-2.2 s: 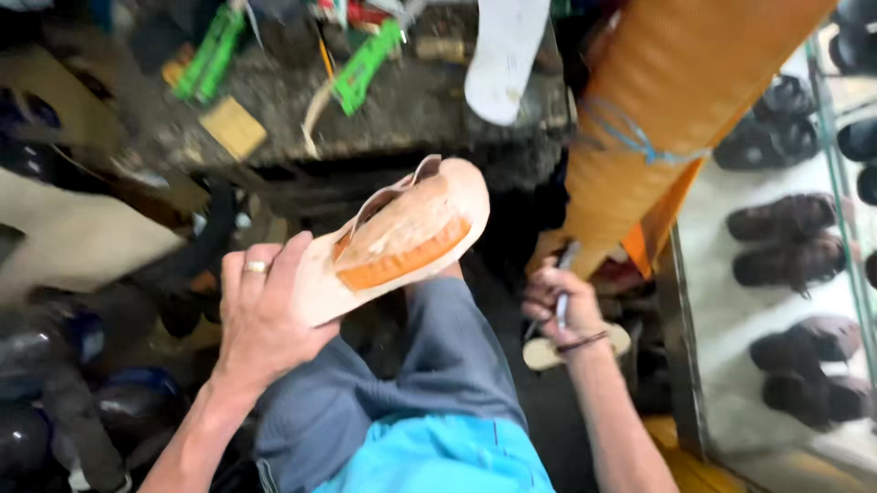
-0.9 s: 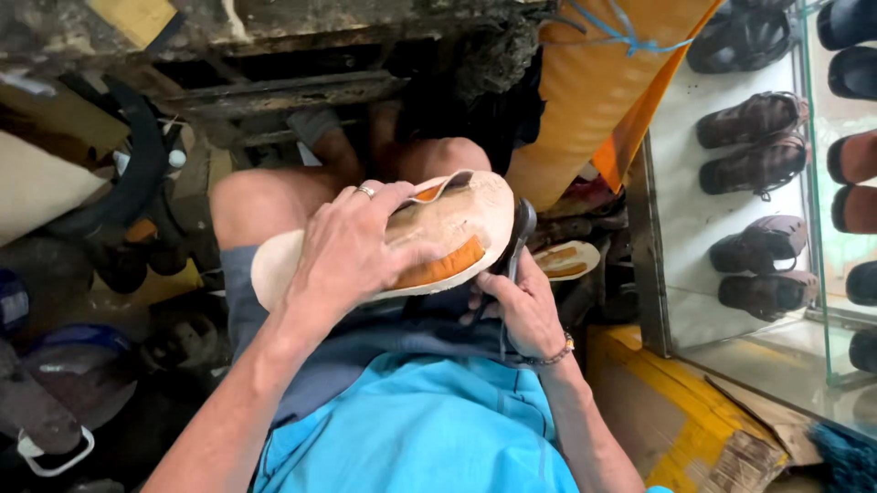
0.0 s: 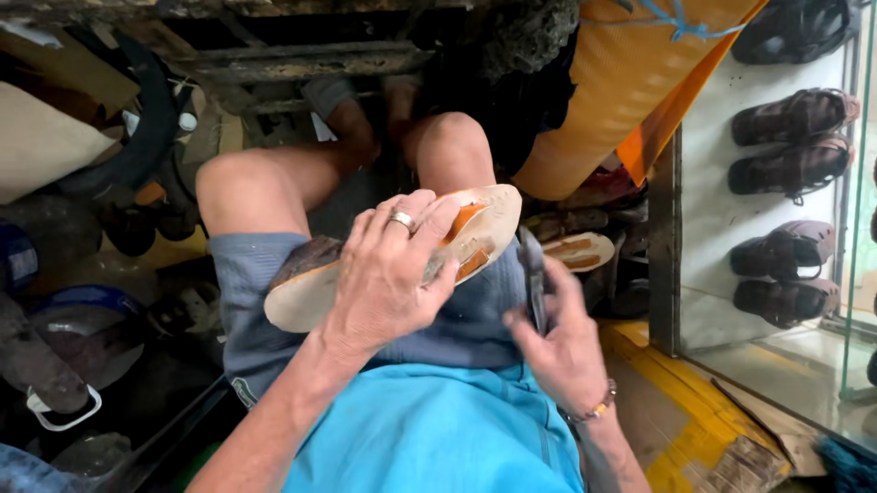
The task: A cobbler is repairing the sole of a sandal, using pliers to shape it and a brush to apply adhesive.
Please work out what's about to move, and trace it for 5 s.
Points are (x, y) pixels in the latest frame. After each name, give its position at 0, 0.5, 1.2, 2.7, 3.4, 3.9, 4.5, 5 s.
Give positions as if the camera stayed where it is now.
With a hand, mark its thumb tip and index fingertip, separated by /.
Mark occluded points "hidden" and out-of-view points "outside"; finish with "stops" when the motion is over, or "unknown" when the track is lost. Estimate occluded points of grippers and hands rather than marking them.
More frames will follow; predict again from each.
sandal with beige sole and orange leather: (393, 259) (395, 260) (397, 261) (416, 252) (418, 262) (415, 262) (410, 255) (418, 256)
metal cobbler's pliers: (533, 281) (536, 263) (528, 265) (535, 282) (537, 286) (654, 304) (608, 264) (539, 253)
left hand: (453, 260)/(463, 201) (430, 237)/(461, 213) (451, 248)/(461, 204) (462, 257)/(473, 217) (479, 246)/(500, 236) (474, 251)/(494, 249) (483, 252)/(492, 246) (444, 324)/(446, 206)
right hand: (511, 315)/(538, 259) (524, 300)/(512, 319) (529, 294)/(548, 321) (533, 296)/(561, 301) (523, 311)/(554, 336) (596, 313)/(581, 310) (561, 271)/(540, 290) (521, 270)/(526, 308)

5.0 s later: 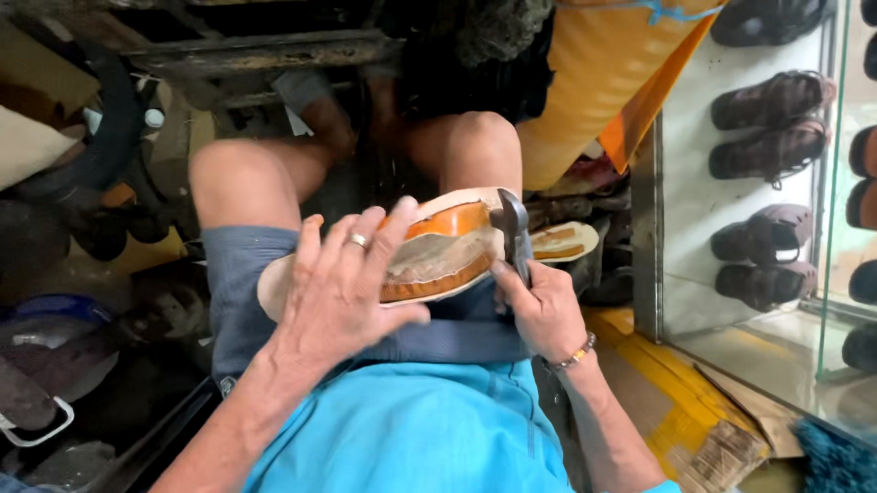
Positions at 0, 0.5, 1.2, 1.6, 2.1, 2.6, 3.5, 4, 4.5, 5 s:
sandal with beige sole and orange leather: (388, 256) (351, 250) (354, 239) (351, 241) (322, 214) (350, 255) (347, 251) (341, 250) (345, 243) (340, 242)
metal cobbler's pliers: (515, 246) (518, 248) (468, 264) (468, 262) (447, 259) (468, 292) (535, 250) (462, 245) (442, 284) (457, 264)
left hand: (419, 323)/(413, 203) (350, 306)/(383, 198) (402, 217)/(405, 195) (411, 219)/(419, 189) (387, 187)/(398, 168) (403, 229)/(433, 217) (406, 230)/(423, 227) (404, 233)/(407, 214) (399, 221)/(388, 214) (387, 237)/(381, 191)
right hand: (497, 265)/(503, 303) (500, 294)/(489, 319) (465, 305)/(443, 317) (461, 299)/(464, 329) (425, 282)/(428, 314) (452, 322)/(461, 350) (498, 278)/(478, 302) (443, 272)/(446, 305) (440, 328)/(417, 349) (451, 301)/(478, 322)

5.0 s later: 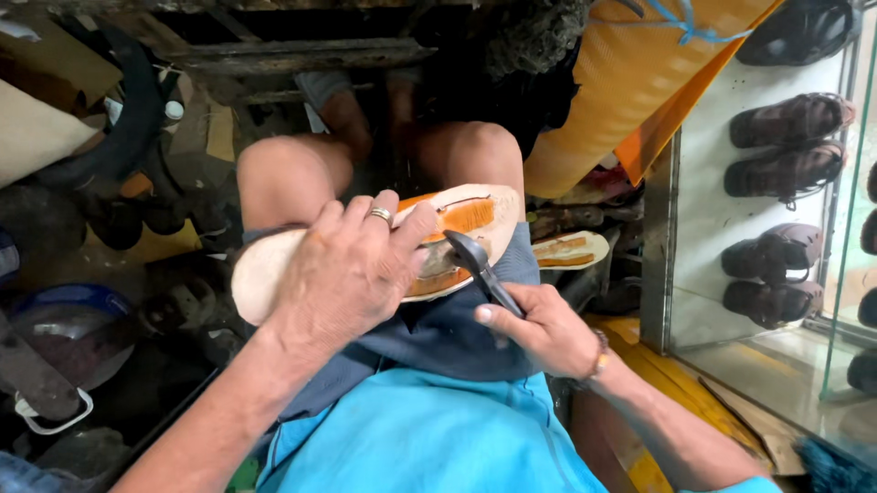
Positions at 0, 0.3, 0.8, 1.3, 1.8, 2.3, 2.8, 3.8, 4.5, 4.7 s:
sandal with beige sole and orange leather: (377, 253) (367, 231) (384, 245) (395, 265) (391, 260) (381, 249) (427, 238) (390, 252) (382, 218) (382, 232)
metal cobbler's pliers: (484, 277) (477, 266) (480, 281) (489, 298) (488, 278) (521, 276) (442, 283) (468, 286) (464, 264) (458, 267)
left hand: (422, 249)/(421, 206) (409, 238)/(415, 190) (419, 246)/(440, 224) (428, 276)/(443, 257) (414, 279)/(434, 269) (414, 275)/(430, 251) (462, 216)/(494, 186) (401, 333)/(409, 222) (351, 256)/(398, 189) (348, 264)/(397, 199)
right hand: (478, 313)/(502, 334) (468, 292)/(486, 314) (473, 306)/(486, 333) (478, 331)/(493, 360) (479, 308)/(512, 336) (495, 288)/(487, 309) (455, 303)/(453, 319) (463, 324)/(492, 349) (466, 286)/(459, 290) (460, 289)/(463, 297)

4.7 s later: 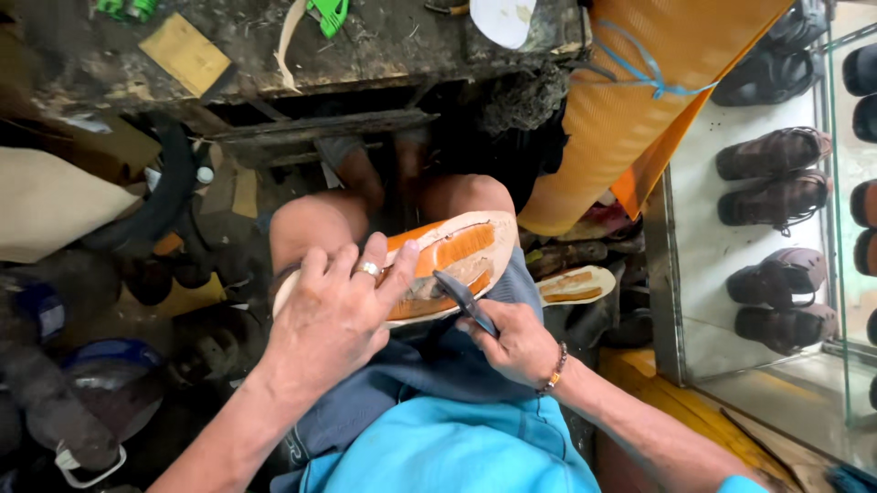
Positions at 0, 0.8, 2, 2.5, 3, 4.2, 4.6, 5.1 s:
sandal with beige sole and orange leather: (395, 275) (407, 305) (389, 294) (389, 298) stops
metal cobbler's pliers: (466, 304) (481, 341) (487, 301) (436, 350) (448, 350) (469, 332) (440, 321) (417, 362)
left hand: (365, 306)/(407, 245) (387, 331)/(431, 298) (357, 322)/(382, 285) (360, 341)/(360, 278) (369, 325)/(367, 279) (382, 312)/(370, 272) (372, 313)/(363, 263) (368, 307)/(354, 299)
right hand: (469, 325)/(472, 332) (473, 371)/(503, 397) (472, 330)/(480, 364) (438, 385)/(425, 411) (433, 381)/(452, 411) (442, 355)/(448, 367) (430, 356)/(451, 388) (426, 396)/(414, 430)

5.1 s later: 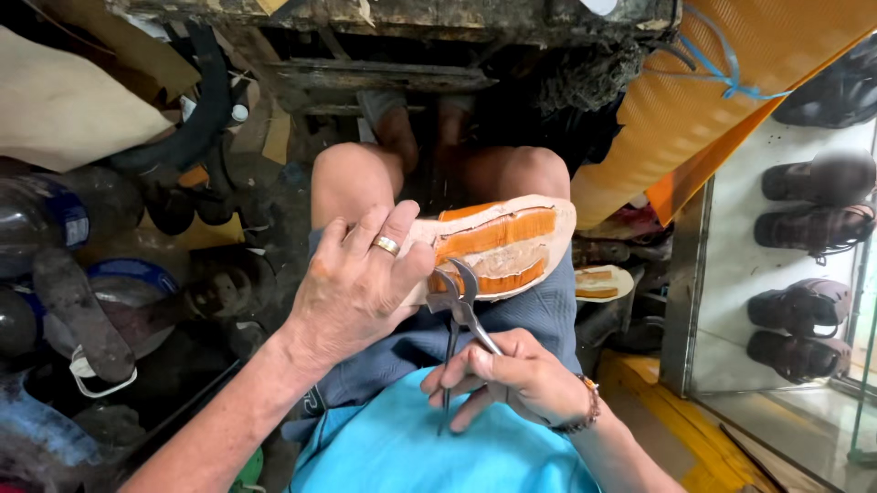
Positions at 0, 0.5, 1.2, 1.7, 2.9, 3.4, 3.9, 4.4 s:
sandal with beige sole and orange leather: (445, 255) (445, 254) (439, 250) (447, 247) (456, 240) (456, 253) stops
metal cobbler's pliers: (462, 322) (477, 320) (462, 327) (479, 308) (498, 278) (644, 285) (620, 261) (677, 288)
left hand: (424, 257)/(416, 246) (425, 263)/(418, 245) (417, 252)/(414, 236) (410, 268)/(437, 233) (434, 260)/(426, 190) (434, 264)/(422, 197) (433, 272)/(419, 198) (427, 269)/(422, 190)
right hand: (469, 356)/(449, 388) (477, 350)/(468, 387) (446, 358)/(463, 392) (471, 335)/(494, 379) (478, 323)/(485, 354) (575, 306)/(562, 321) (587, 290)/(579, 333) (625, 304)/(585, 330)

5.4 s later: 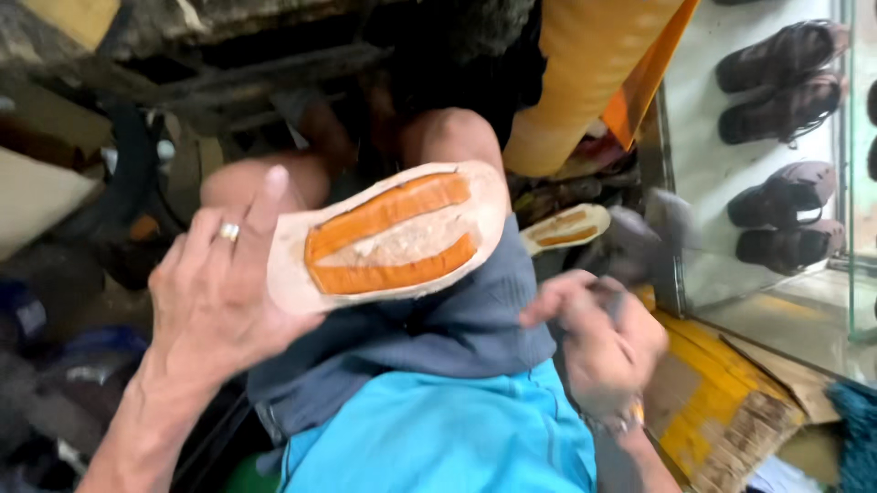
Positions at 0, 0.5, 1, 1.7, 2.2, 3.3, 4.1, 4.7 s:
sandal with beige sole and orange leather: (343, 251) (350, 249) (351, 249) (360, 270) (350, 275) (288, 275) (291, 282) (291, 282)
metal cobbler's pliers: (630, 267) (497, 284) (554, 247) (535, 227) (537, 91) outside outside hidden
left hand: (334, 282)/(271, 176) (341, 286)/(277, 175) (341, 278)/(285, 183) (339, 292)/(305, 240) (311, 321)/(300, 236) (338, 323)/(312, 211) (332, 324)/(310, 216) (330, 327)/(310, 219)
right hand: (563, 287)/(539, 314) (476, 306)/(484, 340) (525, 284)/(519, 317) (539, 269)/(547, 275) (530, 140)/(583, 164) outside outside outside

